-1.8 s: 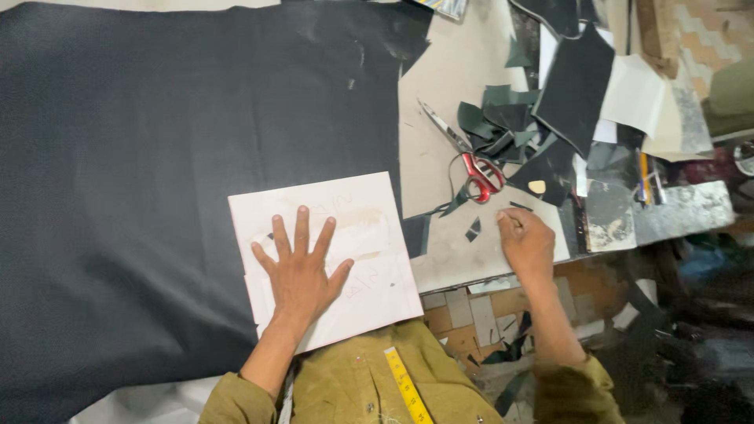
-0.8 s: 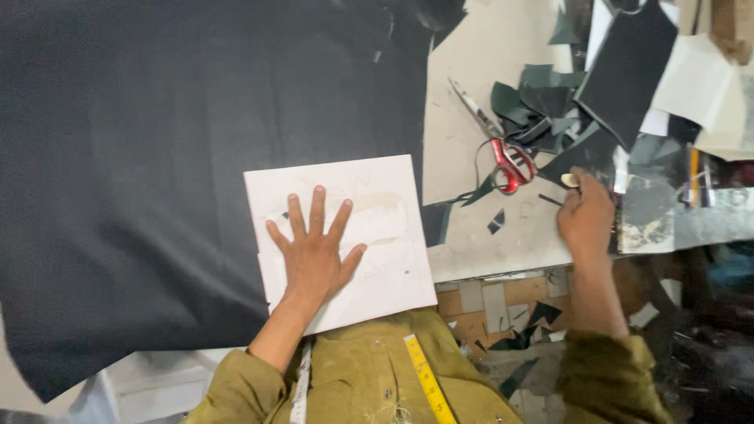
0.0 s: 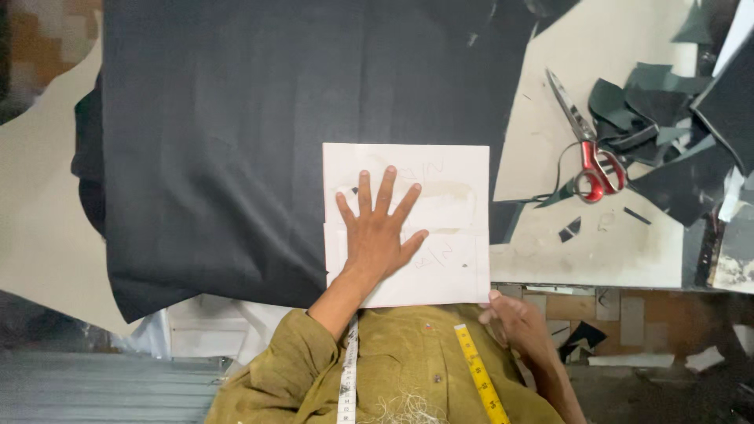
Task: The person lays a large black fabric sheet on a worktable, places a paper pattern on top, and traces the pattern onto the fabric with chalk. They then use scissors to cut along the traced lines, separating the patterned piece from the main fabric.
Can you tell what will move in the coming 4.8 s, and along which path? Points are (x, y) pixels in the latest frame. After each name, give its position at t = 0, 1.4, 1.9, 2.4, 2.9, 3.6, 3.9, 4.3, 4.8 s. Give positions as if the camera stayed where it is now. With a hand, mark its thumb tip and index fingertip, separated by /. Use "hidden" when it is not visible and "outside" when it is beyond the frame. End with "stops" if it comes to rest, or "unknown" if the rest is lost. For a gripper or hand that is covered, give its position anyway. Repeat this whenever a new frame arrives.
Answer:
white paper pattern with tan stain: (406, 186) (406, 186) (406, 186) (406, 186) (406, 186) (409, 185) (392, 153) (392, 184) (403, 203)
white paper pattern with red markings: (408, 266) (408, 266) (408, 266) (408, 266) (408, 266) (409, 262) (483, 220) (562, 89) (368, 98)
left hand: (426, 235)/(418, 187) (417, 237)/(408, 189) (383, 221)/(366, 180) (407, 258)/(398, 214) (405, 249)/(397, 207) (390, 236)/(409, 143) (355, 151)/(349, 145) (392, 221)/(397, 230) (298, 159)/(287, 157)
right hand: (495, 297)/(487, 321) (467, 254)/(472, 236) (463, 252)/(467, 236) (464, 249)/(468, 232) (452, 251)/(468, 222) (465, 250)/(479, 222) (566, 203)/(573, 188) (589, 8)/outside (490, 122)/(488, 116)

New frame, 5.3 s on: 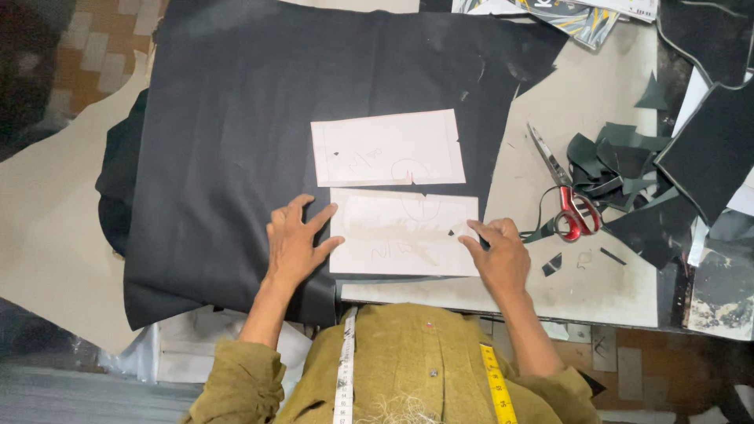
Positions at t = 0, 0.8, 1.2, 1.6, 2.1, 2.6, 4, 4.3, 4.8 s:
white paper pattern with red markings: (388, 150) (388, 150) (388, 150) (388, 150) (389, 150) (400, 171) (396, 157) stops
left hand: (339, 241)/(334, 210) (343, 246)/(332, 210) (342, 247)/(332, 210) (325, 218)/(313, 187) (319, 157)/(308, 148) (328, 174)/(327, 171) (446, 258)/(460, 225) (447, 258)/(461, 224) (447, 264)/(460, 227)
right hand: (462, 239)/(472, 223) (496, 243)/(498, 232) (475, 269)/(480, 252) (483, 254)/(487, 241) (456, 168)/(462, 171) (467, 185)/(470, 191) (474, 274)/(478, 270) stops

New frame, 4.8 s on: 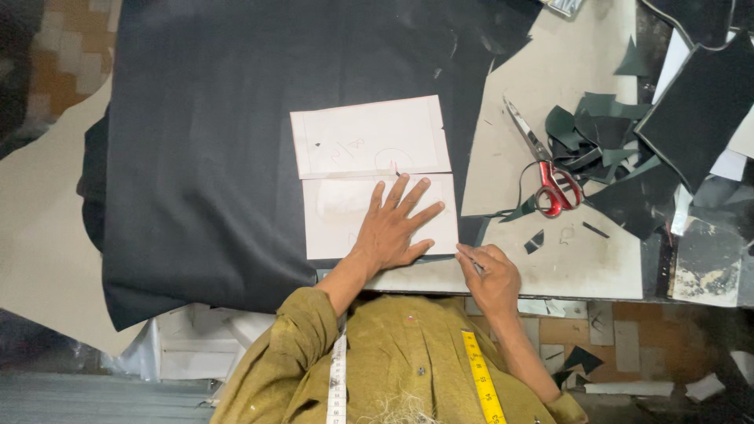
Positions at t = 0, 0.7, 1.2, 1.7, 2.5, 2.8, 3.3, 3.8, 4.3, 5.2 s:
pale yellow tailor's chalk: hidden (504, 249) (495, 222) (458, 175) (465, 270) (477, 254) (473, 268) (487, 281) (495, 275) (355, 198)
left hand: (432, 244)/(442, 205) (437, 236)/(447, 198) (435, 242)/(447, 202) (429, 244)/(444, 208) (431, 245)/(446, 207) (431, 246)/(447, 208) (433, 248)/(448, 210) (408, 228)/(437, 206) (380, 217)/(427, 206) (403, 256)/(408, 233)
right hand: (460, 256)/(461, 246) (495, 256)/(502, 237) (489, 226)/(495, 213) (455, 182)/(460, 165) (461, 276)/(463, 260) (474, 259)/(473, 238) (474, 274)/(466, 255) (485, 268)/(482, 261) (483, 270)/(482, 260) (353, 200)/(351, 192)

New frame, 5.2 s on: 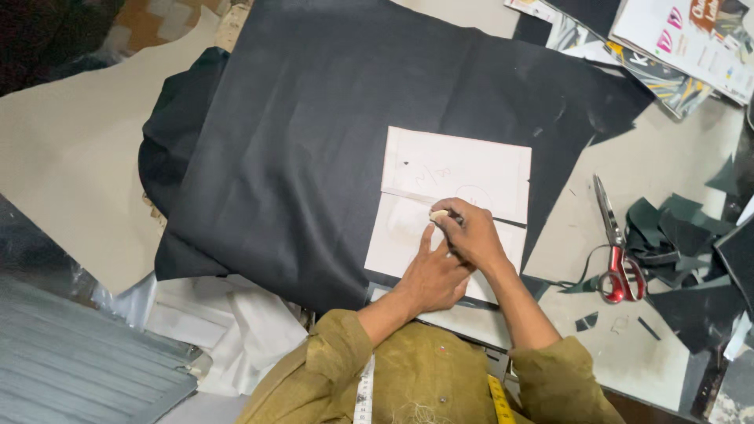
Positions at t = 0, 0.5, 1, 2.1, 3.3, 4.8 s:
pale yellow tailor's chalk: (438, 216) (399, 191) (404, 191) (410, 191) (478, 203) (518, 257)
left hand: (462, 284)/(472, 263) (463, 282)/(484, 255) stops
right hand: (437, 217)/(435, 209) (398, 193)/(398, 185) (404, 195)/(408, 188) (411, 195)/(413, 186) (477, 204)/(480, 195) (517, 260)/(522, 251)

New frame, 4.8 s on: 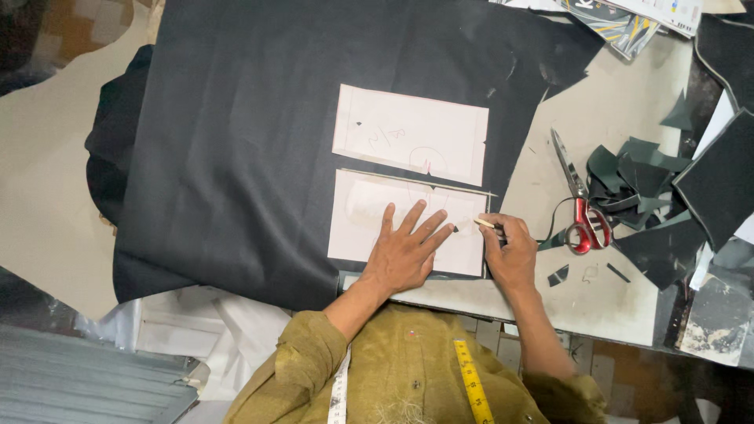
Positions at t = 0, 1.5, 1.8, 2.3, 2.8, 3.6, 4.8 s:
pale yellow tailor's chalk: (484, 224) hidden (512, 269) (355, 185) (348, 206) (529, 192) (514, 184)
left hand: (430, 256)/(451, 226) (405, 226)/(437, 231) (400, 230)/(422, 225) (436, 250)/(440, 230) (439, 264)/(441, 226) (344, 137)/(353, 116) (355, 154)/(356, 130)
right hand: (484, 227)/(488, 217) (426, 280)/(420, 269) (514, 276)/(518, 264) (352, 189)/(357, 178) (343, 211)/(351, 200) (509, 184)/(509, 178) (493, 180)/(497, 170)

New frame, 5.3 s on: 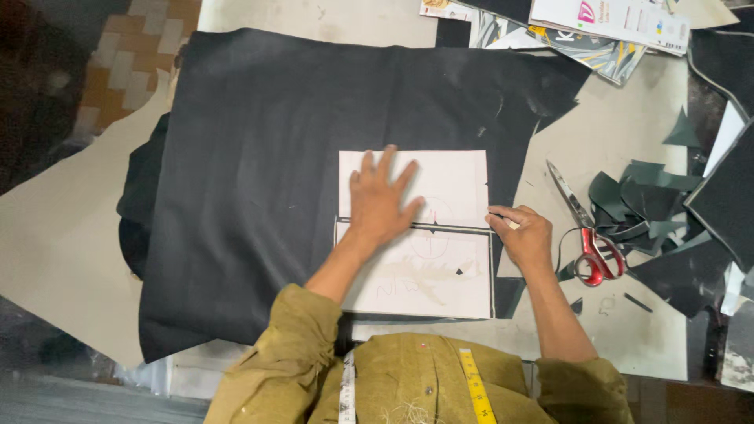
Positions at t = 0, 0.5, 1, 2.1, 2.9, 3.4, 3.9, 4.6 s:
pale yellow tailor's chalk: (510, 223) (519, 208) (491, 153) (488, 174) (492, 178) (473, 164) (339, 153) (344, 170)
left hand: (420, 201)/(414, 164) (460, 218)/(455, 175) (458, 217)/(454, 175) (458, 222)/(452, 178) (458, 221)/(450, 175) (456, 221)/(449, 176) (456, 214)/(446, 179) (457, 220)/(449, 178)
right hand: (490, 220)/(492, 210) (505, 208)/(508, 183) (489, 153)/(496, 142) (486, 174)/(487, 173) (493, 182)/(495, 180) (471, 165)/(474, 162) (336, 154)/(339, 152) (349, 175)/(341, 167)

